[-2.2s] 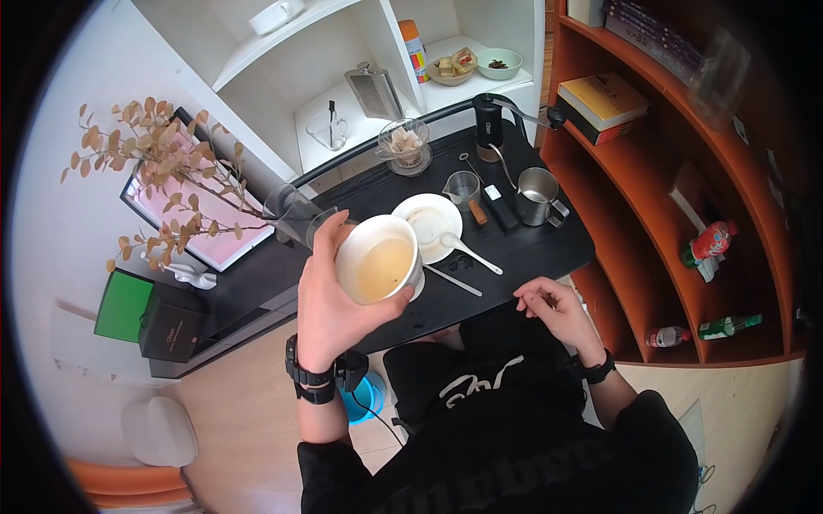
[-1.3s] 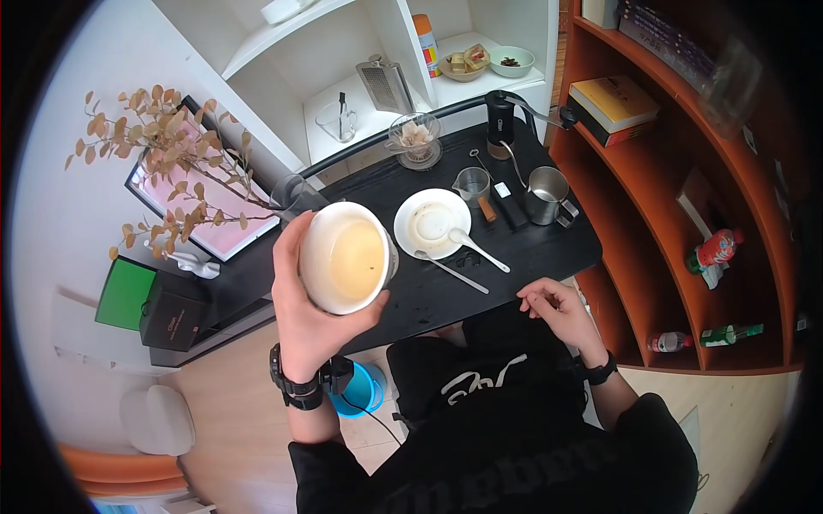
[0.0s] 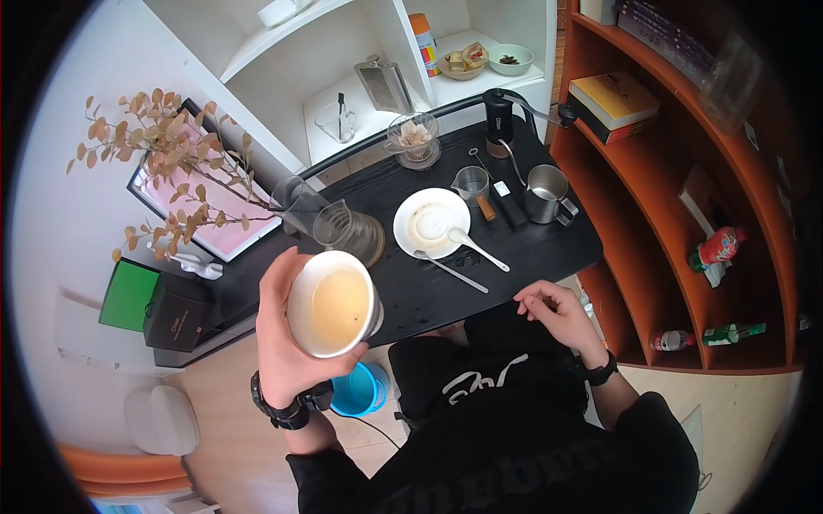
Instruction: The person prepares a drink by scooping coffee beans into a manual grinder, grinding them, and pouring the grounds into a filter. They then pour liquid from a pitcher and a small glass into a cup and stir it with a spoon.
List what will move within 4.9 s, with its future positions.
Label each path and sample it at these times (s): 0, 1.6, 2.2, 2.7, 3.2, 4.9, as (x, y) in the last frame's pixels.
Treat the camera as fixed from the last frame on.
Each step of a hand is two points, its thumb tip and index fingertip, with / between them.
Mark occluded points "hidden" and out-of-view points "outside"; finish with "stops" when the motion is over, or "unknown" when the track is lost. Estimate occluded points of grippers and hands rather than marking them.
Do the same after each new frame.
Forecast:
white coffee cup: (333, 305) (313, 310) (323, 321) (321, 314) (322, 309) (427, 208)
left hand: (358, 343)/(293, 252) (343, 339)/(275, 273) (353, 352)/(293, 286) (346, 342)/(289, 283) (351, 336)/(289, 276) (446, 229)/(408, 184)

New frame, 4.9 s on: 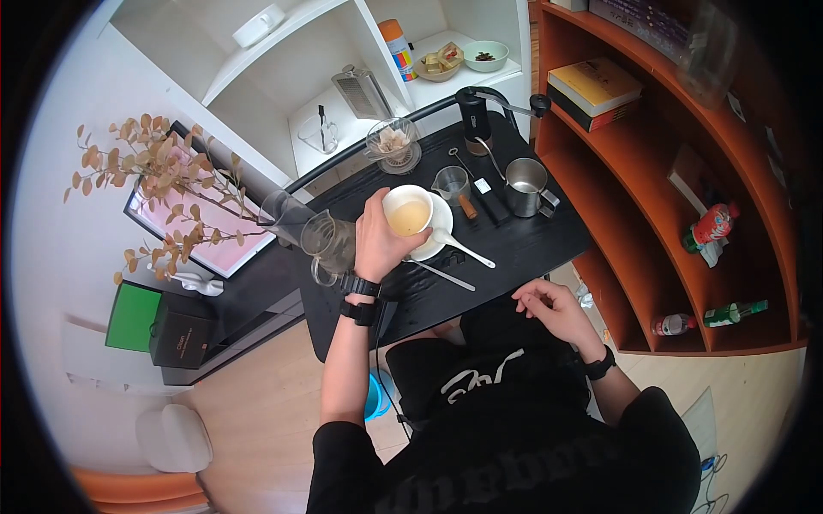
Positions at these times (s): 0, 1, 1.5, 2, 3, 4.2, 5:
steel gooseneck kettle: (526, 188) (526, 188) (520, 187) (503, 165) (415, 123) (524, 197) (483, 228)
left hand: (427, 231)/(387, 190) (366, 298)/(366, 317) (373, 298)/(371, 319) stops
right hand: (525, 298)/(516, 299) (576, 201)/(570, 203) (549, 191)/(547, 215) (535, 155)/(554, 187) (400, 97)/(447, 102) (548, 208)/(554, 228) (387, 160)/(383, 105)

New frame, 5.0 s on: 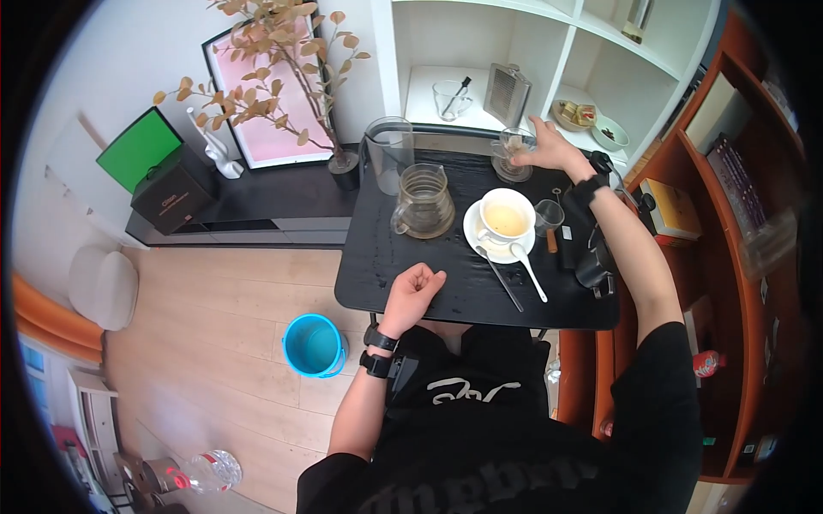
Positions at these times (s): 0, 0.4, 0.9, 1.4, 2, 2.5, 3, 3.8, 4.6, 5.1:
glass dripper with paper filter: (514, 152) (514, 121) (517, 135) (516, 140) (543, 143) (559, 193) (515, 143) (515, 152) stops
ribbed glass coffee server: (424, 202) (424, 202) (424, 202) (424, 202) (424, 202) (424, 202) (424, 202) (424, 202) (427, 202) (414, 219)
right hand: (514, 163)/(533, 119) (511, 132)/(525, 91) (511, 142)/(528, 103) (507, 154)/(523, 112) (537, 154)/(547, 101) (553, 206)/(568, 154) (511, 156)/(525, 108) (561, 264)/(567, 220) (563, 319)/(566, 291) (560, 324)/(558, 302)

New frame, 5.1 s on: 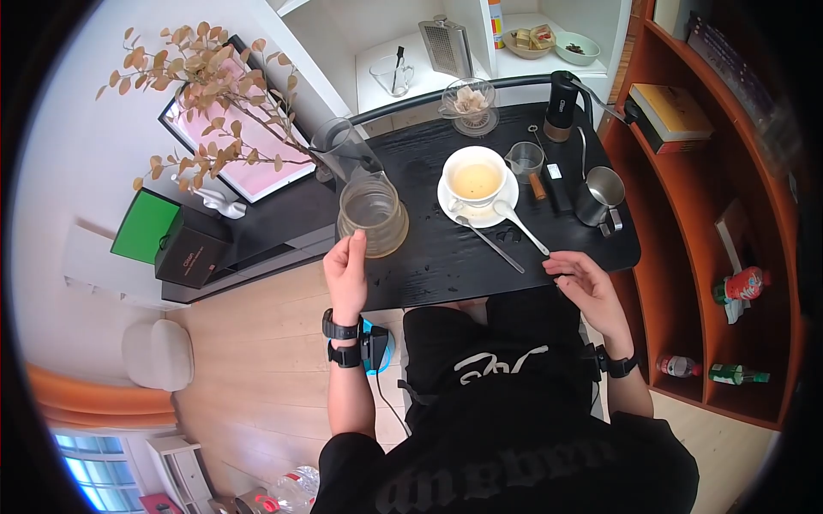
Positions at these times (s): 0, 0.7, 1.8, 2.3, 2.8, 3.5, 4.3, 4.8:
ribbed glass coffee server: (373, 216) (351, 258) (369, 282) (344, 273) (373, 277) (372, 245) (381, 220) (381, 220)
left hand: (356, 231)/(359, 261) (302, 285)/(310, 320) (337, 314)/(342, 348) (319, 309)/(327, 343) (326, 297)/(333, 332) (342, 261)/(346, 293) (350, 249)/(346, 254) (344, 318)/(337, 320)
right hand: (560, 282)/(553, 256) (551, 282)/(541, 267) (543, 291)/(531, 276) (544, 293)/(532, 278) (543, 293)/(532, 279) (543, 295)/(533, 282) (568, 219)/(563, 208) (539, 177)/(527, 185)

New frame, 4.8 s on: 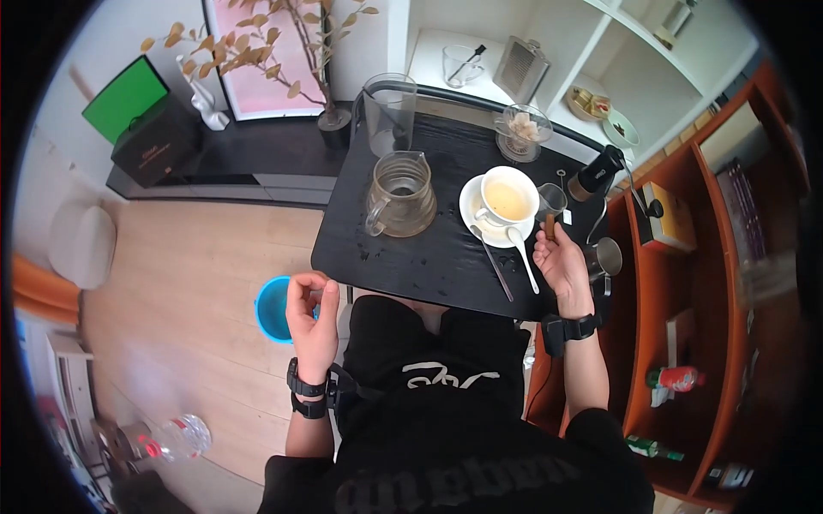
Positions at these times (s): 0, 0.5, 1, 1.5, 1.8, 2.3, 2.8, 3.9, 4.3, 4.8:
steel gooseneck kettle: (602, 258) (602, 258) (602, 258) (601, 260) (610, 242) stops
small glass with wooden handle: (550, 202) (561, 202) (553, 227) (553, 228) (553, 228) (553, 228) (553, 228) (553, 225) (569, 260) (539, 315)
black handheld milk frother: (568, 220) (568, 220) (568, 220) (568, 220) (568, 220) (576, 226) (574, 250) (602, 218) (635, 268) (624, 350)
left hand: (334, 284)/(325, 285) (347, 284)/(340, 287) (353, 285)/(346, 288) (372, 290)/(364, 289) (373, 296)/(367, 293) (377, 307)/(368, 306) (398, 310)/(391, 310) (568, 248)/(561, 254) (560, 285)/(555, 289) (518, 342)/(516, 342)
right hand: (559, 223)/(544, 225) (572, 233)/(556, 227) (562, 258)/(549, 261) (590, 262)/(632, 248) (605, 250)/(633, 223) (570, 246)/(576, 228) (571, 260)/(580, 238) (600, 220)/(607, 211) (623, 266)/(625, 254) (613, 348)/(623, 326)

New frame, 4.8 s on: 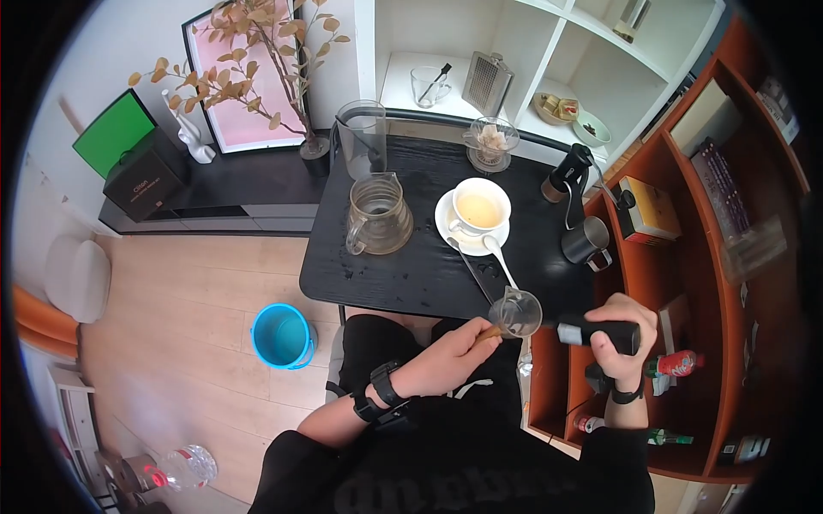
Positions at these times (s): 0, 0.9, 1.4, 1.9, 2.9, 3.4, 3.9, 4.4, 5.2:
black handheld milk frother: (598, 334) (599, 328) (601, 319) (595, 326) (609, 329) (614, 335) (618, 326) (613, 329) (610, 327)
right hand: (590, 335)/(597, 313) (594, 336)/(596, 314) (596, 323)/(597, 305) (591, 321)/(594, 303) (604, 330)/(609, 308) (616, 326)/(616, 311) (614, 329)/(615, 309) (612, 332)/(609, 312) (604, 324)/(611, 305)

